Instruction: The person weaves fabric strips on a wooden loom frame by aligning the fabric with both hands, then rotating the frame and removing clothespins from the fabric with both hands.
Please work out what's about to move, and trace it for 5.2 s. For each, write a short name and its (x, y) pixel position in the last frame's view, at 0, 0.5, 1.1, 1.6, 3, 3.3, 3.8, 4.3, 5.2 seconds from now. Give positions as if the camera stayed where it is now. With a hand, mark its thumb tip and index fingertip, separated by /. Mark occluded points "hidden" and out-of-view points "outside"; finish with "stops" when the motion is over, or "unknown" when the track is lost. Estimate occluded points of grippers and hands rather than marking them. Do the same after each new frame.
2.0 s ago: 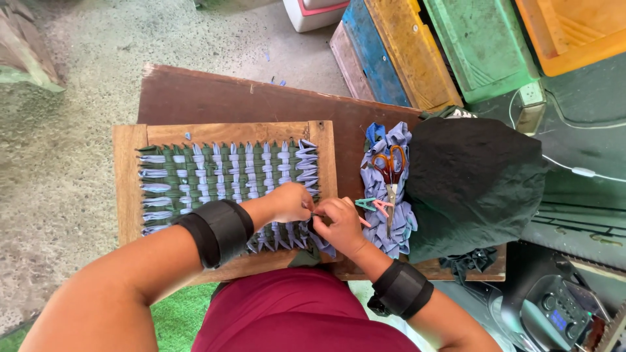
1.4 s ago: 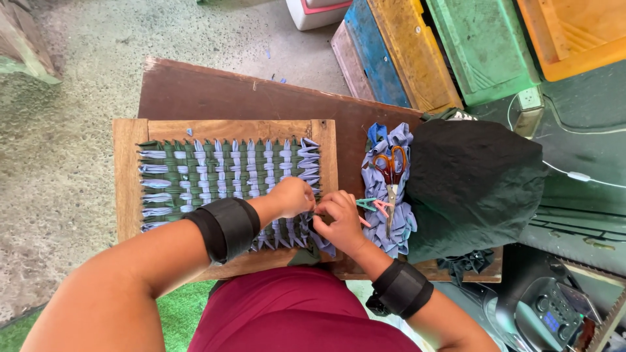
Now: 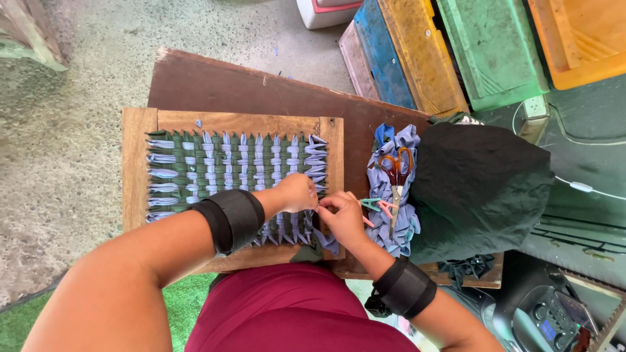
left hand: (315, 206)/(312, 202) (306, 202)/(313, 199) (318, 199)/(315, 194) (313, 211)/(315, 201) (322, 194)/(319, 193) (325, 197)/(326, 194) (320, 198)/(318, 196) (320, 206)/(316, 200) (319, 197)/(313, 194)
right hand: (318, 209)/(322, 208) (326, 215)/(330, 212) (319, 205)/(323, 202) (324, 213)/(323, 209) (320, 226)/(320, 221) (318, 224)/(318, 219) (326, 209)/(326, 203) (323, 204)/(327, 201) (317, 211)/(322, 208)

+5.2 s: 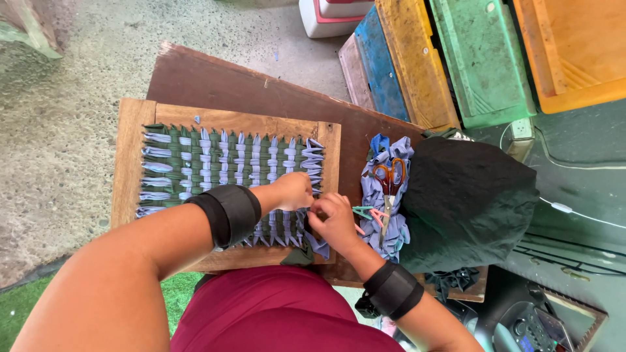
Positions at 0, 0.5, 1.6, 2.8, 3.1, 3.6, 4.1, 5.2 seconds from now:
left hand: (313, 202)/(307, 199) (308, 204)/(312, 199) (303, 197)/(318, 186) (314, 197)/(311, 195) (318, 198)/(319, 193) (315, 205)/(315, 199) (312, 207)/(316, 200) (311, 196)/(313, 196)
right hand: (311, 215)/(316, 213) (318, 203)/(321, 200) (313, 223)/(311, 214) (312, 230)/(312, 225) (308, 227)/(312, 220) (309, 225)/(311, 218) (317, 209)/(324, 208) (316, 211)/(320, 208)

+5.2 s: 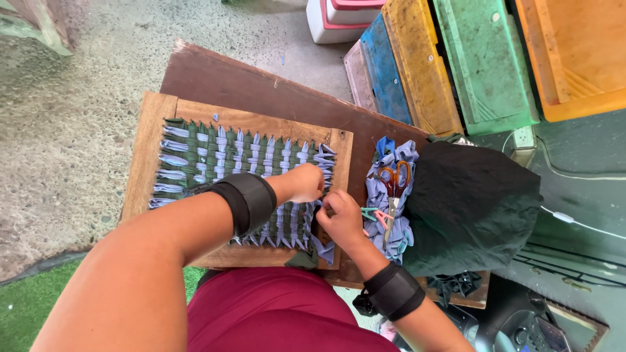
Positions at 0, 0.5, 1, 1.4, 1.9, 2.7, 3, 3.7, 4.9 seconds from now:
left hand: (317, 193)/(318, 194) (314, 202)/(319, 194) (317, 198)/(319, 190) (314, 193)/(314, 191) (326, 190)/(322, 188) (323, 196)/(319, 188) (319, 202)/(321, 191) (323, 195)/(317, 198) (322, 187)/(317, 179)
right hand: (322, 207)/(327, 205) (322, 205)/(323, 200) (319, 220)/(317, 212) (320, 221)/(318, 213) (320, 225)/(318, 215) (324, 208)/(327, 204) (326, 199)/(331, 195) (326, 194)/(331, 189) (324, 198)/(324, 193)

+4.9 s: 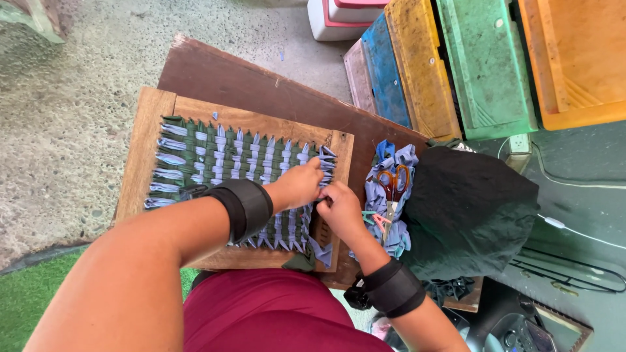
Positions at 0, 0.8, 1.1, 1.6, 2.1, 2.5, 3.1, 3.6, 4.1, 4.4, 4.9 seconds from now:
left hand: (321, 191)/(317, 183) (316, 188)/(319, 186) (323, 187)/(319, 185) (329, 194)/(329, 188) (320, 201)/(323, 193) (323, 196)/(312, 194) (323, 191)/(320, 188) (319, 187)/(317, 185) (315, 195)/(322, 188) (315, 202)/(321, 188) (319, 185)/(328, 179)
right hand: (323, 202)/(324, 197) (319, 219)/(320, 210) (319, 220)/(320, 210) (315, 219)/(319, 208) (328, 203)/(331, 198) (325, 197)/(329, 192) (320, 201)/(328, 199) (325, 197)/(326, 194) (327, 194)/(328, 195) (322, 217)/(322, 205) (322, 212)/(323, 204)

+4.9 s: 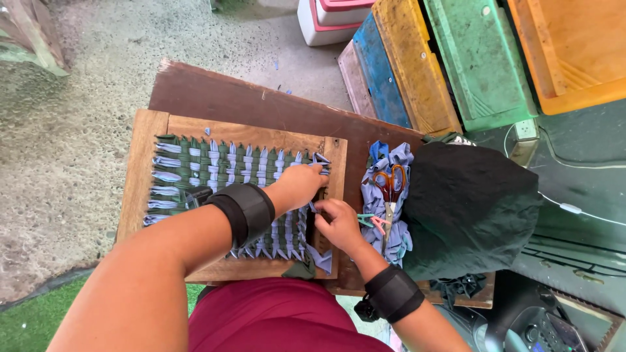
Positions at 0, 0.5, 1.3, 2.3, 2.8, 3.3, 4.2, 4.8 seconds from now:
left hand: (313, 189)/(322, 182) (315, 197)/(316, 190) (326, 194)/(317, 188) (324, 201)/(321, 196) (320, 200)/(322, 194) (325, 202)/(320, 197) (323, 192)/(319, 191) (312, 204)/(317, 198)
right hand: (318, 217)/(318, 208) (318, 215)/(317, 207) (321, 224)/(320, 215) (321, 219)/(323, 214) (328, 204)/(332, 201) (327, 201)/(331, 200) (324, 204)/(328, 202) (320, 213)/(320, 207)

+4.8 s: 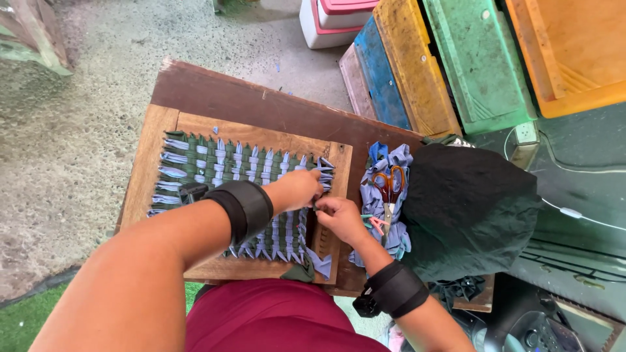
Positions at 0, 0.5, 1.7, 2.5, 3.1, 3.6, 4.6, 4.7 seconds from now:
left hand: (310, 204)/(316, 198) (315, 187)/(319, 183) (331, 194)/(323, 189) (322, 195)/(317, 191) (322, 184)/(319, 185) (311, 198)/(322, 185) (325, 200)/(321, 191) (323, 201)/(319, 191)
right hand: (318, 213)/(318, 207) (313, 217)/(315, 209) (327, 210)/(329, 205) (323, 191)/(328, 189) (322, 198)/(328, 196) (326, 193)/(326, 188) (325, 216)/(325, 208) (326, 215)/(326, 207)

